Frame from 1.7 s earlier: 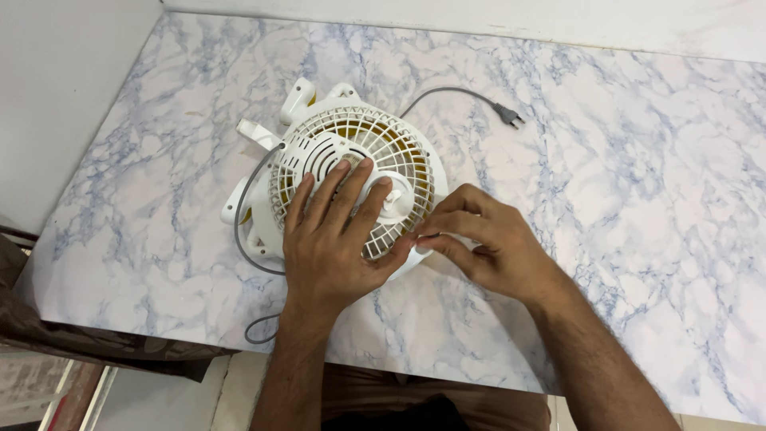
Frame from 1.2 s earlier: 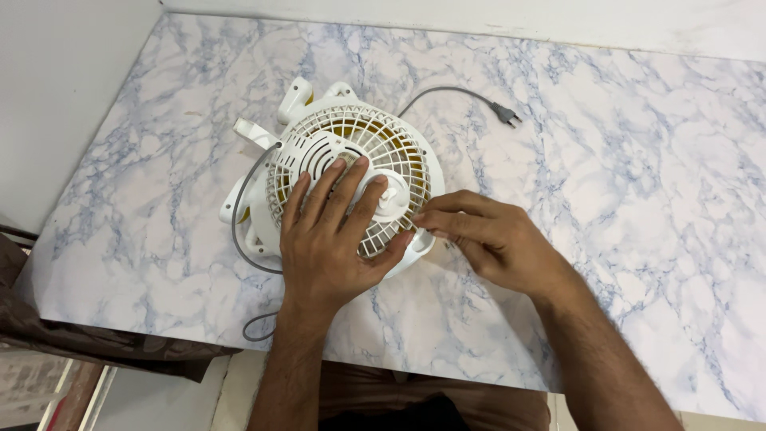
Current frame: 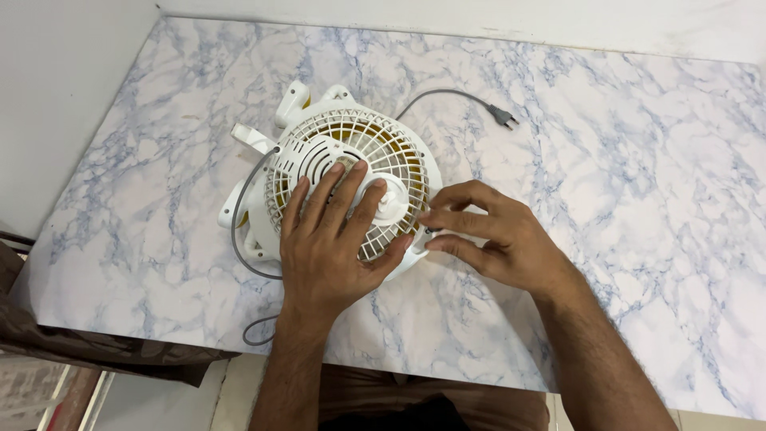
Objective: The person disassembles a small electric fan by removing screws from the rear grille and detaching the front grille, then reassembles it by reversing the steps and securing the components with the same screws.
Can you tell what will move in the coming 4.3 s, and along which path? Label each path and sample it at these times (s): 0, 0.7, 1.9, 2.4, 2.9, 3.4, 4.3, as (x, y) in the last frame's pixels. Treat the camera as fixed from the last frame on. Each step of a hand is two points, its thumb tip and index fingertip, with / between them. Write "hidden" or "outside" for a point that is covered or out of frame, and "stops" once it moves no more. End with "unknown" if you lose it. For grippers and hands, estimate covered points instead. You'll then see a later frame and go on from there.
right hand: (435, 251)/(421, 222) (451, 237)/(425, 222) (450, 236)/(412, 223) (433, 242)/(412, 227) (434, 254)/(418, 223) (452, 233)/(416, 213) (448, 231)/(422, 212)

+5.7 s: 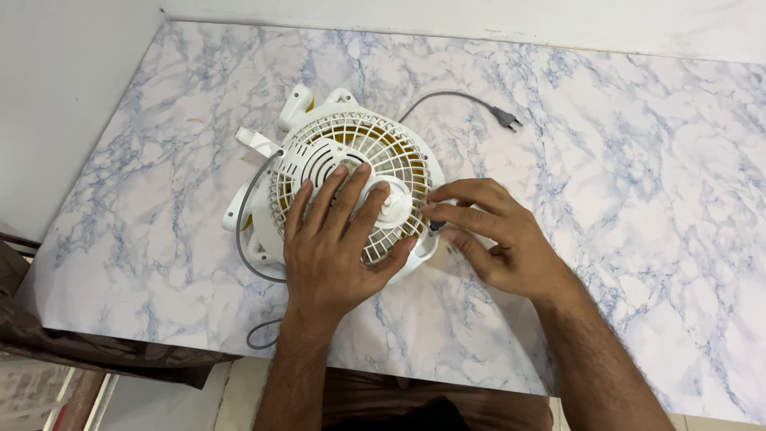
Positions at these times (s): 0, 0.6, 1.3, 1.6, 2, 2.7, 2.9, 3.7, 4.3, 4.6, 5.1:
black-handled screwdriver: (437, 224) (436, 223) (438, 225) (440, 224) (440, 224) (469, 197) (462, 199) (462, 195) (464, 218) (459, 250) (452, 245)
small metal screw: hidden hidden hidden hidden hidden (432, 235) (432, 235) (432, 235) (432, 235) (424, 252) (420, 254)
right hand: (446, 238)/(431, 217) (445, 238)/(429, 218) (443, 242)/(430, 217) (442, 243)/(430, 217) (441, 242)/(429, 214) (468, 206)/(468, 166) (463, 201)/(462, 171) (466, 183)/(467, 164) (470, 218)/(440, 206) (430, 264)/(421, 246) (422, 260)/(423, 258)

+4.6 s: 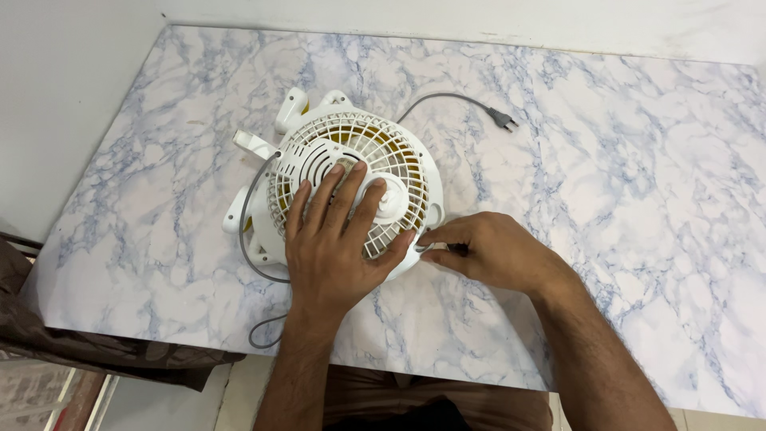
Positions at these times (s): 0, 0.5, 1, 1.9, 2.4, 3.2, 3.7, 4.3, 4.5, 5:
small electric fan: (346, 192) (344, 192) (344, 194) (356, 190) (360, 188) (354, 187) (353, 181) (351, 169) (347, 169) (356, 175)
black-handled screwdriver: (456, 248) (450, 243) (494, 222) (482, 212) (482, 216) (476, 215) (474, 215) (478, 213) (478, 212) (484, 209)
small metal screw: (421, 249) (417, 251) (461, 225) hidden hidden hidden hidden hidden hidden hidden
left hand: (409, 232)/(380, 187) (408, 230)/(379, 188) (408, 233)/(381, 188) (343, 248)/(362, 195) (405, 265)/(370, 201) (411, 273)/(337, 196) (403, 260)/(345, 199) (393, 257)/(360, 223) (391, 257)/(352, 222) (390, 266)/(357, 242)
right hand: (427, 262)/(419, 245) (420, 258)/(421, 256) (470, 229)/(467, 224) (449, 212)/(450, 171) (445, 228)/(453, 171) (437, 225)/(444, 173) (437, 218)/(441, 172) (437, 220)/(452, 158) (436, 220)/(451, 157) (444, 217)/(454, 161)

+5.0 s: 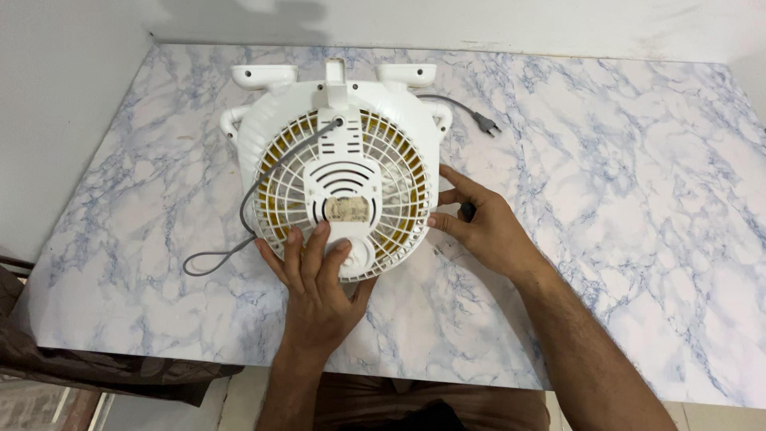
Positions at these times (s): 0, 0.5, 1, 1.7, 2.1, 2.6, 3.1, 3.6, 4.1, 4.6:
small electric fan: (340, 182) (353, 187) (362, 186) (357, 184) (361, 183) (335, 180) (336, 180) (331, 184) stops
black-handled screwdriver: (467, 211) (476, 210) (500, 185) (502, 191) (527, 225) (515, 235) (533, 176) (478, 160) (455, 149) (447, 150)
left hand: (377, 271)/(343, 248) (377, 279)/(357, 269) (369, 278)/(367, 272) (402, 282)/(324, 253) (397, 288)/(333, 256) (360, 286)/(300, 253) (361, 286)/(300, 255) stops
right hand: (428, 220)/(436, 165) (440, 227)/(442, 179) (463, 178)/(470, 134) (461, 192)/(472, 156) (531, 143)/(504, 131) (502, 150)/(477, 140) (528, 176)/(514, 131) (449, 169)/(468, 154) (449, 157)/(457, 141) (436, 162)/(450, 140)

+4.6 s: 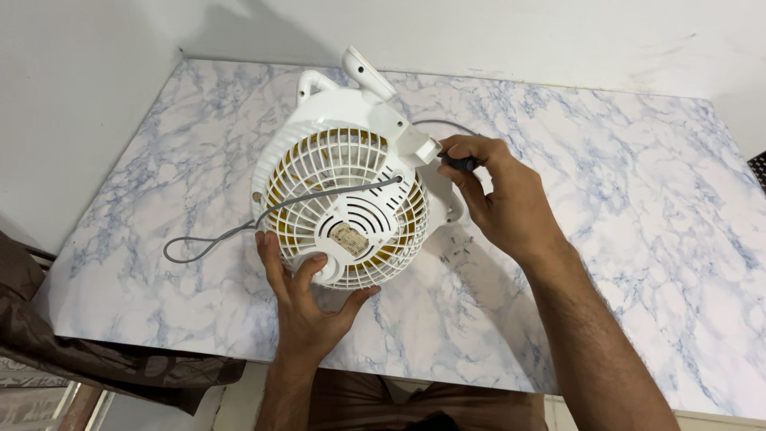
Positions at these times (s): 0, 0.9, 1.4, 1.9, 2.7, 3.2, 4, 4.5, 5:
black-handled screwdriver: (457, 162) (449, 162) (445, 160) stops
right hand: (447, 172)/(461, 153) (439, 192)/(440, 159) (441, 182)/(439, 168) (453, 174)/(449, 160) (461, 175)/(453, 164) (456, 172)/(451, 164) (456, 173)/(448, 165) (451, 180)/(447, 163) (441, 182)/(441, 170)

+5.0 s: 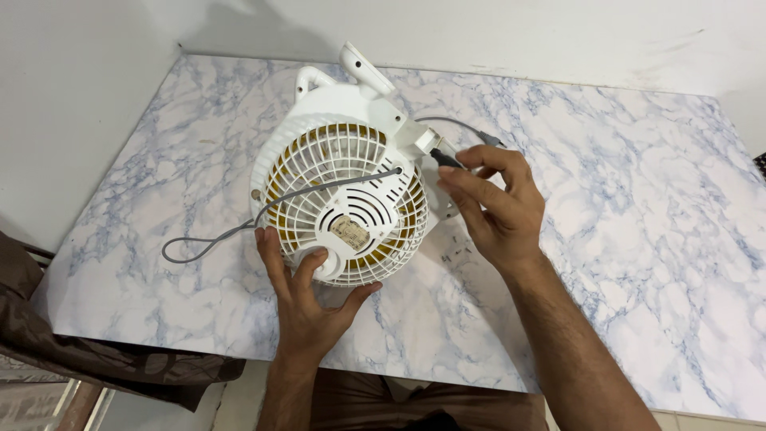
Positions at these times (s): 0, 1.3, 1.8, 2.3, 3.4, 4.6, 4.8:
small electric fan: (345, 189) (345, 188) (346, 190) (362, 183) (389, 119) (395, 117) (403, 112)
black-handled screwdriver: (445, 159) (448, 153) (510, 154) (499, 183) hidden (488, 194) (491, 191)
left hand: (375, 290)/(321, 252) (374, 291)/(322, 254) (374, 293)/(322, 258) (366, 288)/(317, 235) (381, 196)/(413, 169) (428, 241)/(447, 240) (393, 257)/(390, 239)
right hand: (444, 182)/(443, 170) (462, 177)/(459, 165) (510, 154)/(488, 137) (461, 184)/(464, 169) (451, 190)/(466, 149) (449, 177)/(472, 140) (454, 173)/(481, 136)

